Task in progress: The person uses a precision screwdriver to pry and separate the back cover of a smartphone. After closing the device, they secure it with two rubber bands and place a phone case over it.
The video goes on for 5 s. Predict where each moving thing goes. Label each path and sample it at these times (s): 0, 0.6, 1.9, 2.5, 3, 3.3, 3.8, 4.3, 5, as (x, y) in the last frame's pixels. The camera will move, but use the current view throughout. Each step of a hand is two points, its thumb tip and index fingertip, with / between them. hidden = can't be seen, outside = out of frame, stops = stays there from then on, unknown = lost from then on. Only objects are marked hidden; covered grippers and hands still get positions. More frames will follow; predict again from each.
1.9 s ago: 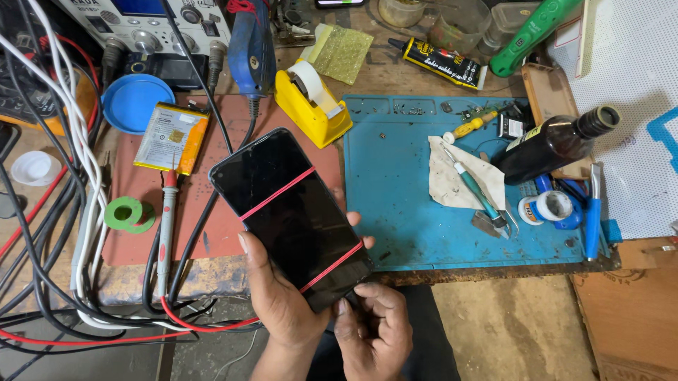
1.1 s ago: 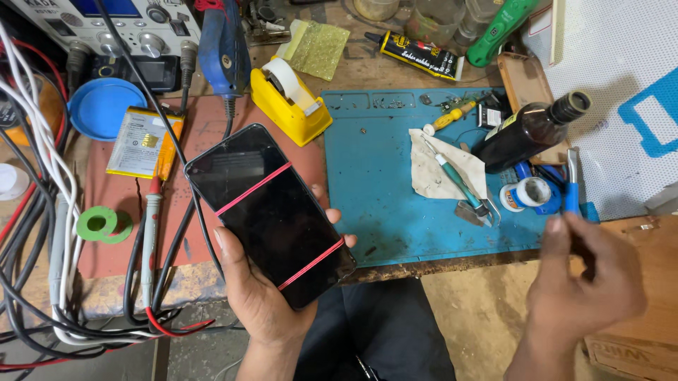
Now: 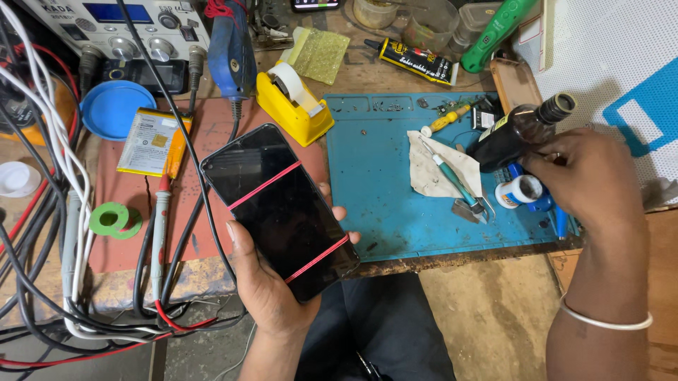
smartphone with two red rubber bands: (280, 213) (278, 213) (406, 236) (434, 249) (346, 211) (323, 197) (377, 190) (412, 199) (405, 226)
tan phone case: (516, 90) (644, 63) (428, 199) (444, 234) (344, 210) (311, 202) (335, 210) (307, 182) (350, 216)
left hand: (224, 227)/(290, 178) (223, 227)/(289, 179) (389, 263)/(367, 198) (416, 270)/(413, 214) (342, 213)/(329, 184) (288, 197)/(319, 163) (332, 203)/(322, 152) (296, 181)/(248, 135) (388, 249)/(355, 175)
right hand: (530, 156)/(543, 149) outside/(651, 127) (489, 211)/(495, 175) (466, 242)/(460, 208) (400, 248)/(409, 226) (324, 304)/(355, 215) (389, 243)/(387, 204) (438, 261)/(436, 224) (407, 279)/(428, 239)

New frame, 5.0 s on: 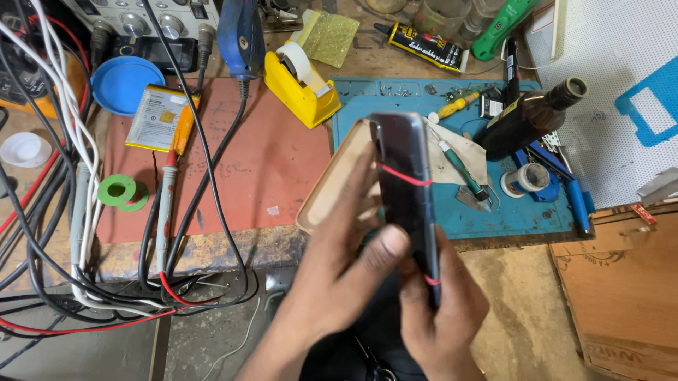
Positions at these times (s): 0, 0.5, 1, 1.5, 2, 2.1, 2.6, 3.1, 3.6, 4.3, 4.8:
smartphone with two red rubber bands: (408, 206) (378, 272) (387, 288) (390, 285) (426, 221) (411, 218) (391, 204) (413, 259) (412, 278) (396, 309) (402, 306)
tan phone case: (339, 180) (339, 180) (339, 180) (339, 180) (357, 185) (357, 195) (379, 198) (400, 245) (407, 254) (395, 293) (350, 296)
left hand: (390, 226)/(359, 154) (374, 285)/(403, 225) (390, 302)/(409, 236) (360, 284)/(403, 236) (339, 191)/(315, 172) (333, 180)/(322, 173) (379, 237)/(359, 187) (386, 294)/(374, 236) (382, 301)/(376, 255) (375, 311)/(373, 273) (278, 316)/(302, 280)
right hand: (408, 261)/(430, 222) (412, 250)/(420, 229) (411, 258)/(426, 252) (415, 276)/(439, 227) (445, 236)/(450, 197) (430, 232)/(436, 191) (397, 243)/(441, 195) (510, 237)/(477, 213) (484, 277)/(463, 237) (430, 316)/(431, 271) (405, 335)/(416, 275)

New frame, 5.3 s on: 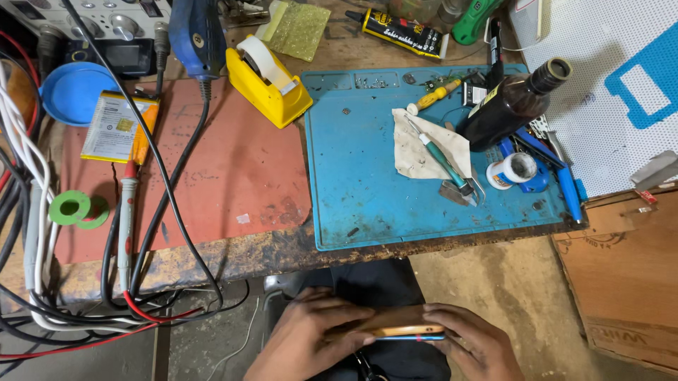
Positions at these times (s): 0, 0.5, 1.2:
smartphone with two red rubber bands: (403, 338) (410, 323) (404, 319)
tan phone case: (390, 323) (399, 316) (401, 312)
left hand: (368, 350)/(366, 318) (393, 332)/(396, 307) (377, 325)/(374, 289)
right hand: (439, 342)/(430, 309) (426, 329)/(419, 305) (428, 328)/(429, 309)

